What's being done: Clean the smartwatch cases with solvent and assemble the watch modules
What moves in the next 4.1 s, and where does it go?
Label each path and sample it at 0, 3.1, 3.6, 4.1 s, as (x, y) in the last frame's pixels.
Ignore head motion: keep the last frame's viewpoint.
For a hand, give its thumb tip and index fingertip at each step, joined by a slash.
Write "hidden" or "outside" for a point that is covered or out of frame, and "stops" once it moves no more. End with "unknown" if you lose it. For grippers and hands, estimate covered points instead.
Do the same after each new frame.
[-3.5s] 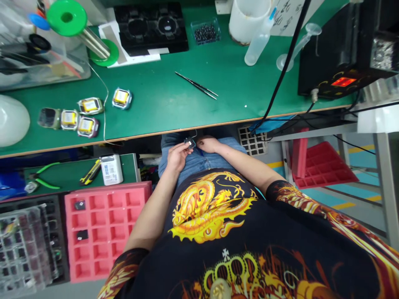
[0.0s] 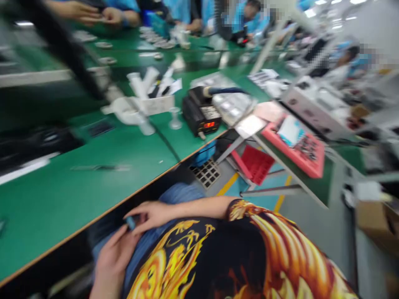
right hand: (133, 239)/(124, 224) (275, 119)/(272, 116) (277, 147)/(263, 136) (141, 199)/(147, 189)

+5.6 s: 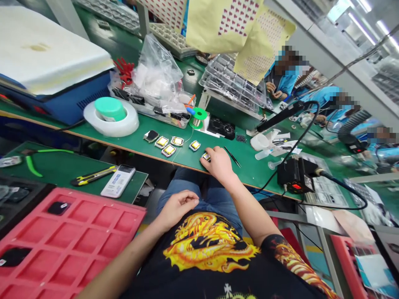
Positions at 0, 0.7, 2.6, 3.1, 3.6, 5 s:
small dark watch module: (206, 157) (194, 146) (197, 155) stops
silver watch case with yellow battery: (195, 145) (196, 145) (189, 157) (187, 159) (187, 158) (195, 150)
bunch of watch cases with yellow batteries: (165, 144) (165, 144) (167, 149) (161, 142) hidden (147, 145)
left hand: (200, 201)/(199, 202) (195, 194)/(195, 196) (170, 151)/(182, 149) (163, 140)/(174, 136) unknown
right hand: (203, 158)/(207, 155) (190, 147)/(197, 143) (197, 159)/(199, 151) (198, 159)/(199, 153) (198, 159)/(199, 152) (197, 155)/(196, 149)

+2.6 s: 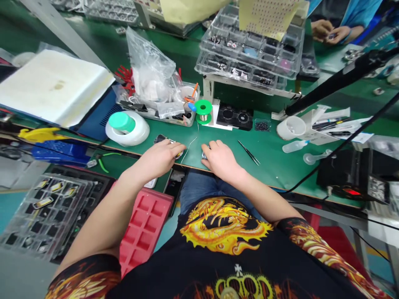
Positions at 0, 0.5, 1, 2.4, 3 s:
bunch of watch cases with yellow batteries: (176, 150) (170, 145) hidden (155, 152) hidden
left hand: (175, 156)/(188, 151) (165, 147)/(177, 140) unknown

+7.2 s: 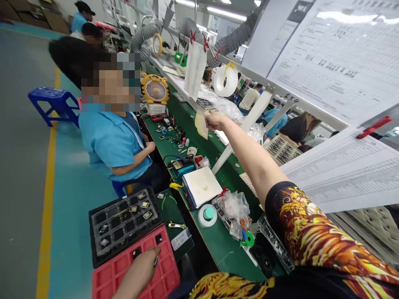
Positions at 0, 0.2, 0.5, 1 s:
bunch of watch cases with yellow batteries: (156, 261) (157, 264) (160, 264) (158, 188)
left hand: (150, 265)/(162, 258) (152, 264)/(162, 263) (153, 265)/(163, 262) (153, 191)/(162, 188)
right hand: (204, 117)/(205, 114) (200, 118)/(202, 115) (202, 118)/(202, 116) (203, 126)/(204, 118)

